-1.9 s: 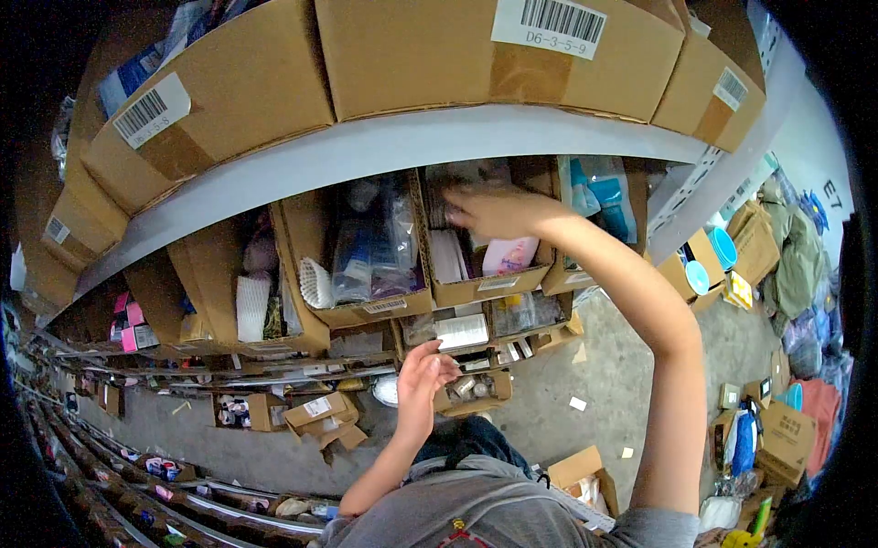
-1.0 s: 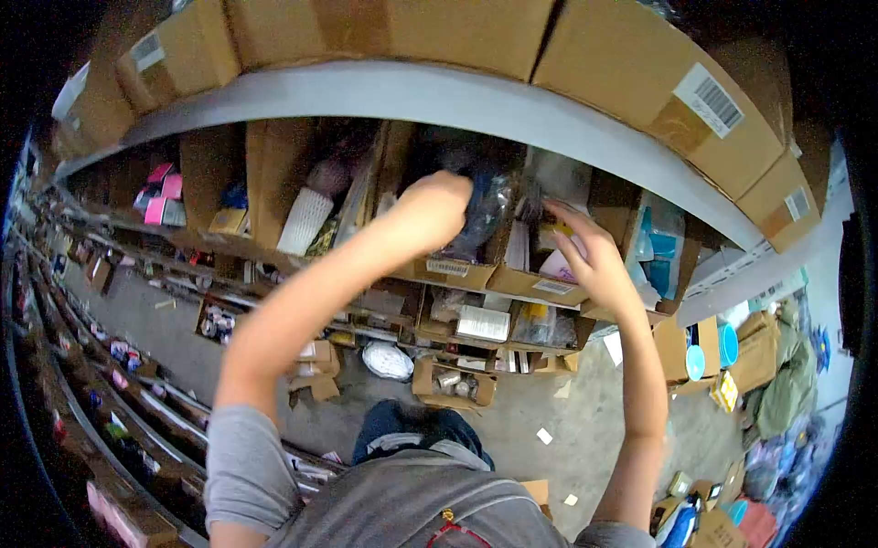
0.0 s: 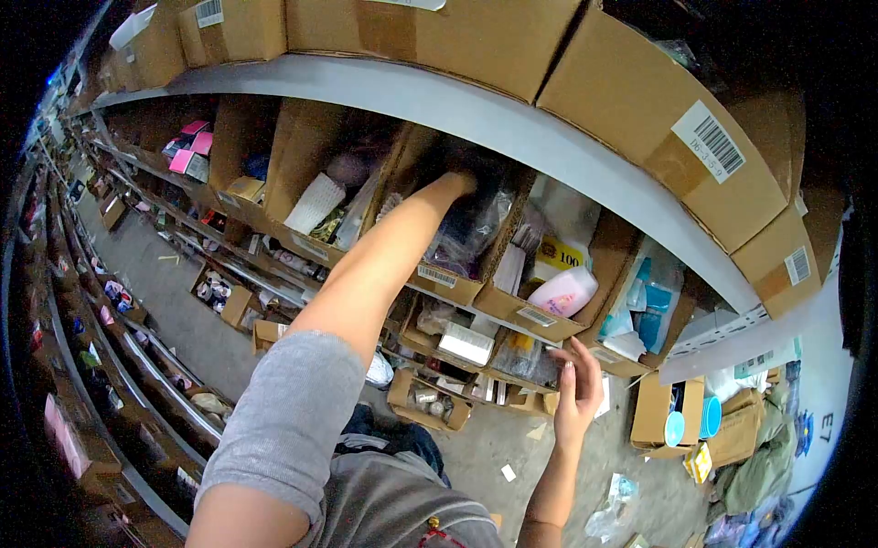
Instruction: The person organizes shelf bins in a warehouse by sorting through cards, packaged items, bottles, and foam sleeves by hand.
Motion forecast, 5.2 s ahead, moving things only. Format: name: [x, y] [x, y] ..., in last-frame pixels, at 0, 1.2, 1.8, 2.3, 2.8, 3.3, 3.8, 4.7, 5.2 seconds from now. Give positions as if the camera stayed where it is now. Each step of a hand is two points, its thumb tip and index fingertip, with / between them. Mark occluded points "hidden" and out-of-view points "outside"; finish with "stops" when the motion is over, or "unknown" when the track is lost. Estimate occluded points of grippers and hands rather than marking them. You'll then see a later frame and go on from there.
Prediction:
pink and white bottle: [562, 292] [562, 292] [562, 292] [586, 284] [574, 289] stops
small thin card pack: hidden [557, 251] [546, 268] [549, 273] hidden hidden hidden hidden hidden
left hand: [479, 174]/[480, 163] [546, 272]/[537, 264] [530, 262]/[526, 258] [532, 257]/[530, 252] [458, 186]/[465, 180] [467, 203]/[470, 198] [470, 199]/[472, 192] [484, 168]/[491, 152] [483, 163]/[492, 146]
right hand: [568, 366]/[574, 342] [555, 261]/[564, 248] [582, 272]/[585, 263] [549, 283]/[556, 271] [517, 278]/[533, 260] [520, 279]/[535, 265] [518, 277]/[533, 261] [520, 277]/[537, 255] [518, 276]/[536, 254]

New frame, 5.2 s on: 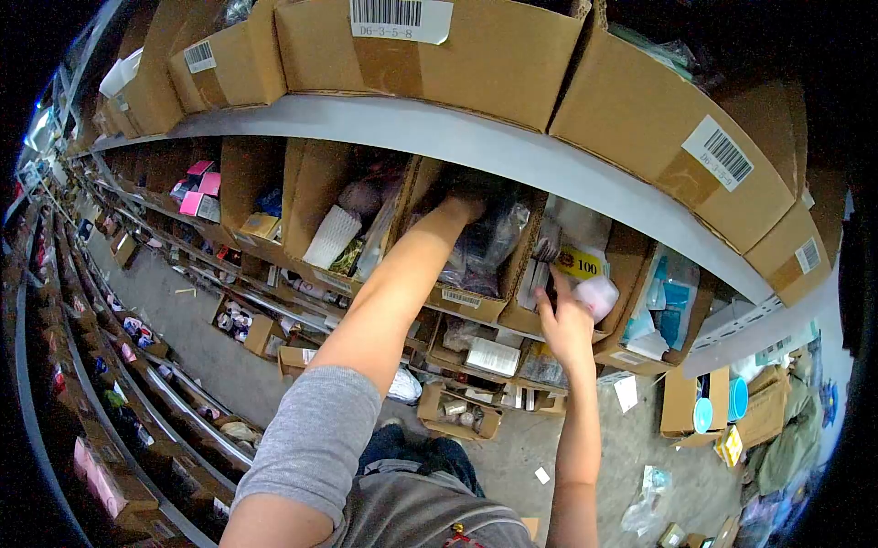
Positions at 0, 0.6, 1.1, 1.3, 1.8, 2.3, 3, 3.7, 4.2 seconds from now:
purple card pack: hidden hidden hidden hidden [539, 312] [576, 280] [549, 288] hidden hidden
left hand: [493, 178]/[499, 160] [500, 176]/[505, 160] [492, 182]/[496, 167] [485, 214]/[494, 202] [526, 328]/[529, 310] [572, 312]/[575, 292] [553, 332]/[550, 322] [452, 304]/[452, 295] [489, 341]/[496, 332]
right hand: [540, 291]/[555, 267] [539, 293]/[556, 270] [541, 294]/[553, 272] [540, 292]/[554, 268] [577, 302]/[575, 278] [587, 277]/[586, 256] [556, 284]/[561, 246] [624, 293]/[633, 280] [593, 308]/[614, 276]

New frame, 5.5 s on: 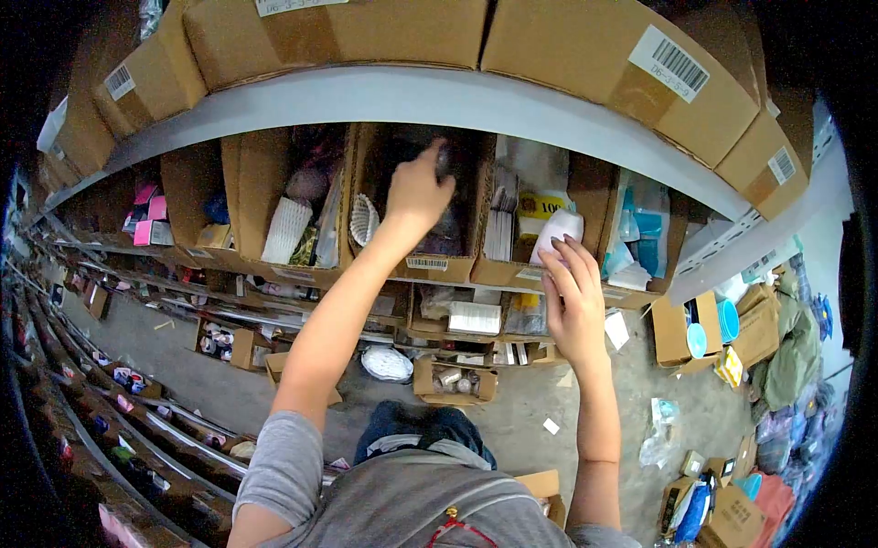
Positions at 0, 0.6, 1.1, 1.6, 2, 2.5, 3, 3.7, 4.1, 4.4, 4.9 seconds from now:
clear plastic packages with blue items: [439, 185] [424, 231] [412, 257] [282, 302] [253, 300] [214, 305] [197, 323] [204, 316] [205, 320] [211, 317] [274, 316]
white foam net sleeve: hidden [503, 184] [508, 173] [443, 166] [376, 199] [383, 218] [276, 204] [379, 200] [283, 205] [280, 218] [284, 200]
white foam net sleeve: [364, 219] [364, 219] [364, 219] [364, 219] [368, 219] [360, 238] [275, 219] [375, 218] [282, 216] [279, 230] [280, 233]
white foam net sleeve: [285, 230] [285, 230] [285, 230] [285, 230] [285, 230] [285, 230] [280, 240] [375, 242] [282, 228] [277, 239] [306, 233]
left hand: [451, 184]/[442, 144] [395, 290]/[359, 247] [384, 321]/[347, 280] [275, 365]/[245, 325] [243, 361]/[213, 328] [204, 356]/[192, 329] [185, 376]/[170, 343] [189, 367]/[173, 336] [187, 370]/[174, 340] [192, 367]/[177, 336] [243, 367]/[217, 335]
right hand: [552, 280]/[548, 255] [474, 249]/[458, 231] [505, 178]/[497, 179] [440, 173]/[461, 166] [366, 229]/[388, 209] [392, 220]/[407, 178] [277, 225]/[290, 206] [379, 238]/[418, 209] [307, 233]/[276, 200] [303, 236]/[282, 211] [325, 315]/[329, 247]

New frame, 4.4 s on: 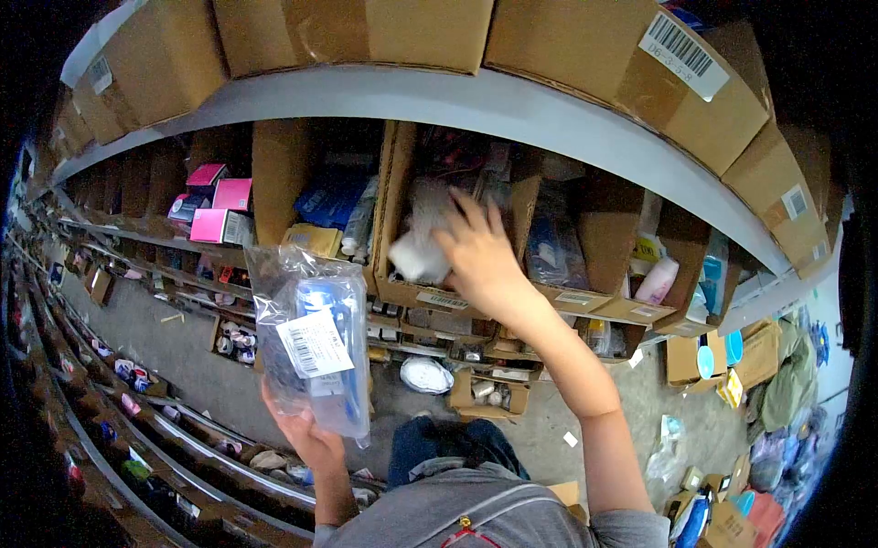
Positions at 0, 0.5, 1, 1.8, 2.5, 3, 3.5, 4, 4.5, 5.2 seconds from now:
clear plastic packages with blue items: [313, 342] [407, 343] [593, 325] [636, 328] [638, 336] [655, 324] [620, 254] [594, 237] [595, 247] [588, 255]
white foam net sleeve: [424, 233] [429, 212] stops
white foam net sleeve: [416, 256] [452, 254] stops
dark flat plastic packages: [556, 240] [556, 240] [556, 240] [556, 240] [556, 244] [572, 203] [534, 200] [532, 202] [524, 191] [512, 189]
left hand: [308, 415]/[266, 368] [386, 410]/[334, 369] [552, 390]/[525, 340] [598, 320]/[591, 279] [568, 242]/[533, 231] [611, 228]/[578, 208] [558, 191]/[563, 188] [554, 287]/[546, 241] [545, 273]/[530, 227] [526, 265]/[519, 233]
right hand: [457, 258]/[439, 227] [544, 357]/[542, 285] [615, 348]/[610, 321] [662, 337]/[649, 324] [662, 346]/[649, 333] [682, 338]/[671, 321] [622, 234]/[631, 222] [588, 171]/[586, 157] [586, 162]/[584, 142] [584, 204]/[577, 189]

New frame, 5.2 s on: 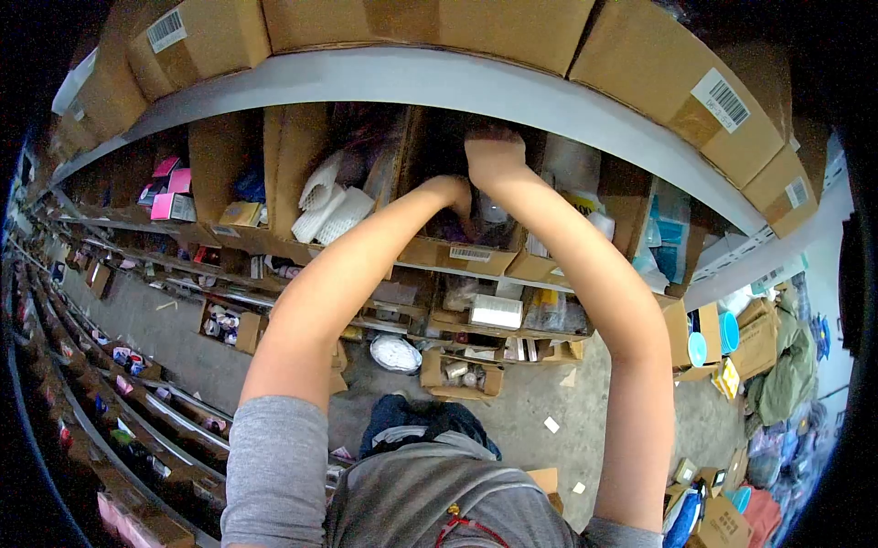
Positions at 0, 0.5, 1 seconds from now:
dark flat plastic packages: [439, 158] [436, 151] [437, 140]
left hand: [453, 232]/[453, 202] [457, 227]/[465, 192] [477, 168]/[464, 150]
right hand: [481, 158]/[476, 144] [477, 154]/[472, 131] [472, 140]/[475, 110]

